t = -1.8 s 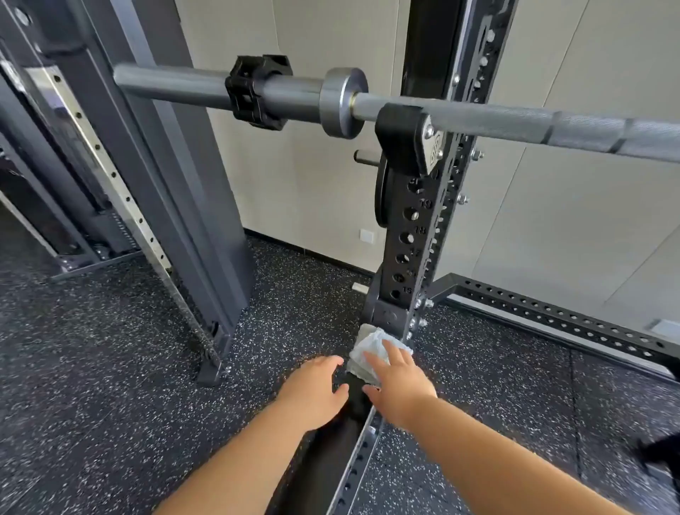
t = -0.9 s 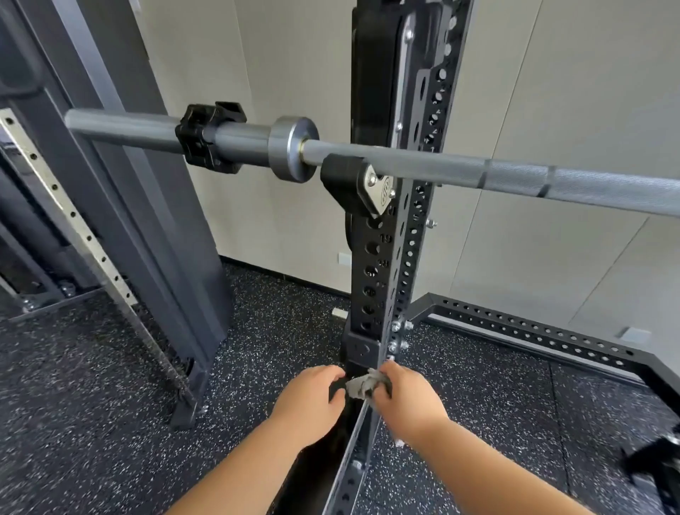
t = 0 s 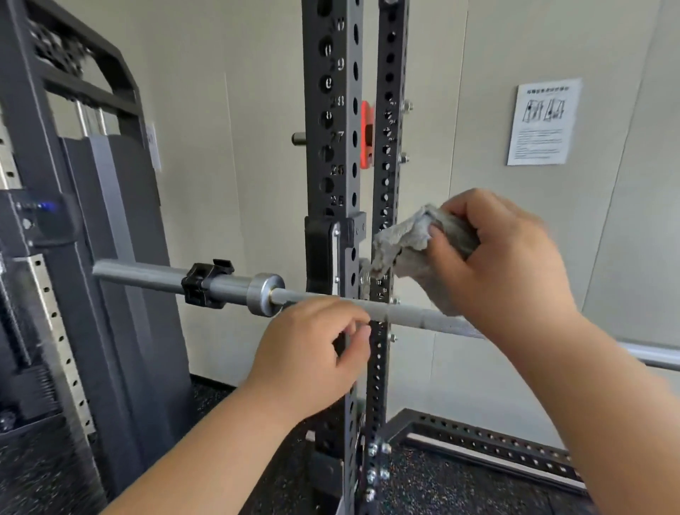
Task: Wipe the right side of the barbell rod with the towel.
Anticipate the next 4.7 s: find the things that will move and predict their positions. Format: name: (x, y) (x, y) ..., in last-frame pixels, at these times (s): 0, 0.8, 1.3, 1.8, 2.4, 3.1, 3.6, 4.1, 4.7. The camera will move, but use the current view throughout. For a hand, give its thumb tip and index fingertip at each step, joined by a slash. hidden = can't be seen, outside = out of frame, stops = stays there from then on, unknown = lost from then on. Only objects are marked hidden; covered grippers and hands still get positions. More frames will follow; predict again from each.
gray towel: (421, 247) (375, 316) (381, 311) (426, 312) (453, 320) (486, 335) (611, 345) (635, 356) (661, 365)
left hand: (362, 325)/(366, 326) (325, 288)/(330, 287) (324, 299)/(322, 299) (327, 297)/(322, 302) (326, 295)/(322, 299) (435, 295)/(429, 296) (509, 302)/(477, 326) (506, 299)/(479, 326) (499, 302)/(474, 329)
right hand: (436, 229)/(442, 226) (381, 307)/(399, 297) (386, 309)/(414, 315) (445, 302)/(455, 322) (467, 301)/(474, 324) (509, 337)/(513, 324) (655, 328)/(651, 349) (630, 351)/(673, 350) outside

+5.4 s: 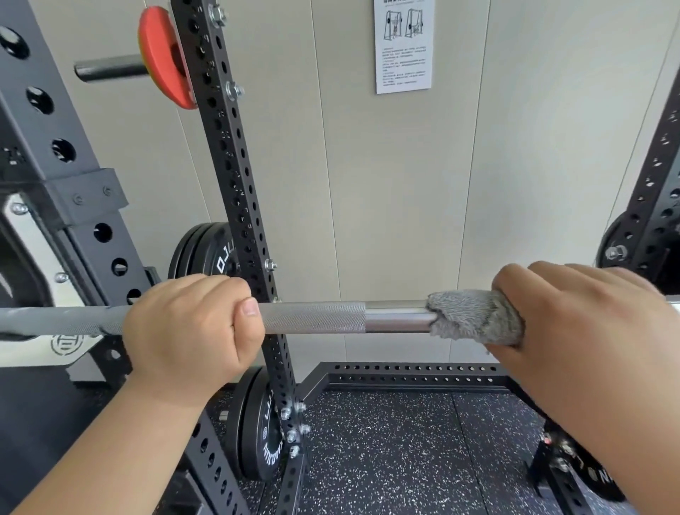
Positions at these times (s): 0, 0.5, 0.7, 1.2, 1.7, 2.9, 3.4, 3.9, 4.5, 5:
gray towel: (476, 315) (390, 321) (411, 324) (436, 315) (444, 315) (447, 305) (509, 309) (576, 304) (618, 310) outside
left hand: (235, 274)/(229, 318) (288, 271)/(254, 320) (275, 286)/(254, 333) (273, 279)/(261, 321) (322, 276)/(289, 329) (339, 283)/(328, 326) (382, 256)/(350, 313) (376, 272)/(356, 330) (466, 282)/(449, 322) (480, 277)/(456, 334)
right hand: (499, 327)/(526, 317) (396, 346)/(437, 322) (379, 355)/(456, 330) (435, 264)/(491, 323) (459, 279)/(502, 321) (477, 278)/(505, 319) (539, 287)/(561, 314) (621, 281)/(627, 311) (659, 294)/(661, 313) outside

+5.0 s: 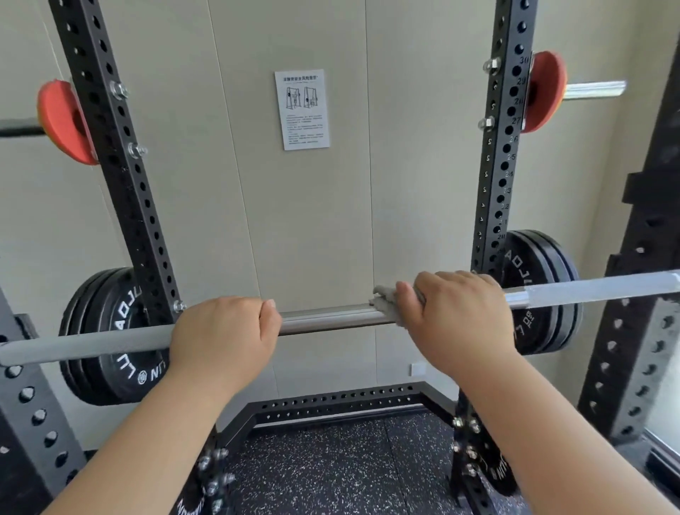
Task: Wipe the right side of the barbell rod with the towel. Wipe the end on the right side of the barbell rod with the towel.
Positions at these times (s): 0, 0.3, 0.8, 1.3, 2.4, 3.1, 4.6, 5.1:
gray towel: (390, 303) (375, 313) (458, 303) (491, 303) (520, 299) (644, 282) outside outside
left hand: (264, 298)/(244, 339) (326, 285)/(302, 325) (384, 270)/(358, 310) (373, 286)/(358, 321) (377, 286)/(361, 323) (565, 266)/(522, 300) (663, 257)/(633, 293) outside
right hand: (408, 278)/(433, 308) (385, 301)/(403, 309) (484, 279)/(493, 299) (517, 282)/(523, 294) (527, 288)/(532, 297) (672, 256)/(671, 283) outside outside

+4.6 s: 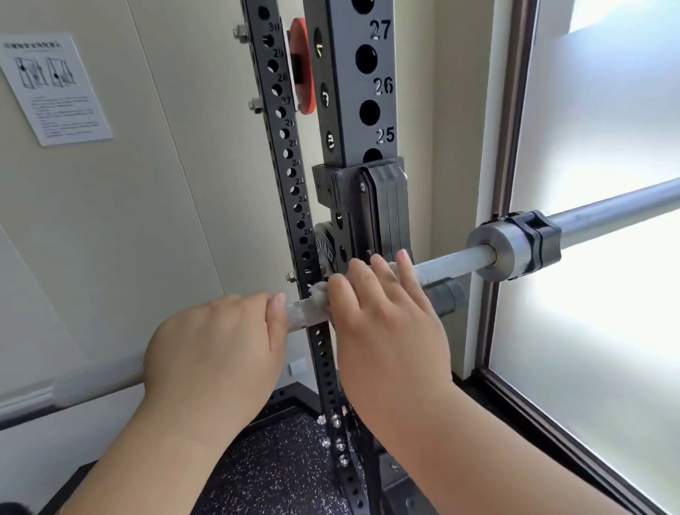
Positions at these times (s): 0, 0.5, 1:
gray towel: (321, 298) (458, 197) (420, 262)
left hand: (272, 289)/(252, 340) (374, 306)/(325, 305) (369, 311)/(319, 319)
right hand: (362, 306)/(349, 298) (475, 165)/(473, 196) (434, 244)/(433, 272)

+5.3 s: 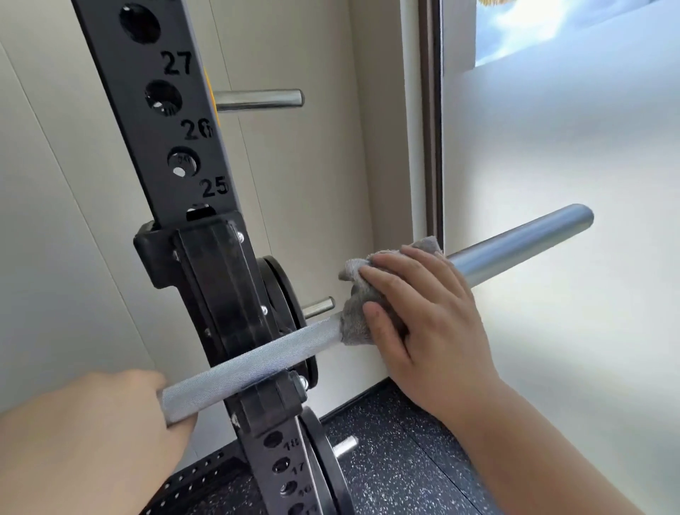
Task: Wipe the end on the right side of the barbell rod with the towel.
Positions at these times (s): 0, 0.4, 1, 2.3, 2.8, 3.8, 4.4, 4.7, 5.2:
gray towel: (376, 292) (421, 263) (414, 292) (405, 289) (447, 280) (470, 259) (449, 255) (476, 250) (471, 258)
right hand: (376, 293)/(369, 269) (456, 246)/(427, 268) (433, 307)/(424, 281) (405, 290)/(390, 270) (466, 262)/(437, 244) (498, 237)/(461, 231) (451, 264)/(434, 251) (474, 243)/(460, 247) (481, 246)/(462, 248)

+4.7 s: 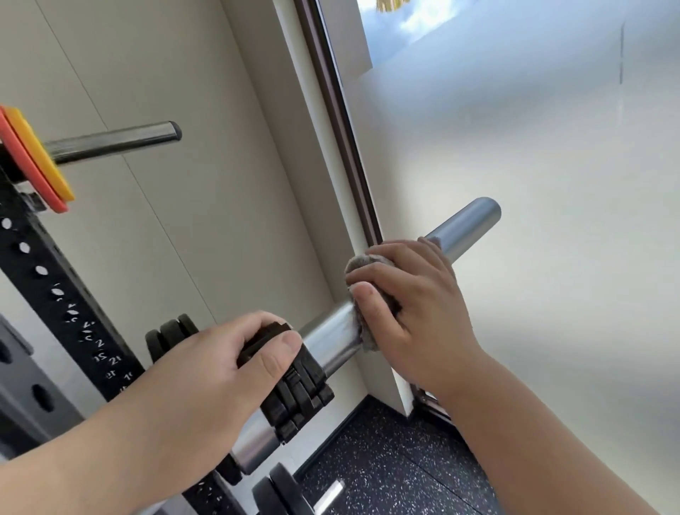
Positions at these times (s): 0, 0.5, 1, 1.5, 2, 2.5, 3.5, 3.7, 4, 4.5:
gray towel: (368, 287) (363, 298) (395, 268) (431, 253) (447, 236) (447, 231) (461, 224) (471, 217) (457, 227) (445, 213)
left hand: (289, 315)/(302, 330) (351, 343)/(320, 350) (413, 324)/(375, 315) (407, 304)/(379, 292) (413, 312)/(383, 281) (399, 296)/(381, 268) (404, 301)/(384, 277) (403, 307)/(386, 270) (405, 312)/(379, 275) (395, 314)/(375, 275)
right hand: (362, 279)/(350, 286) (368, 284)/(353, 286) (397, 264)/(383, 268) (433, 228)/(423, 240) (446, 222)/(429, 228) (441, 217)/(449, 195) (440, 218)/(473, 189) (452, 206)/(494, 183) (452, 209)/(495, 188) (440, 206)/(440, 185)

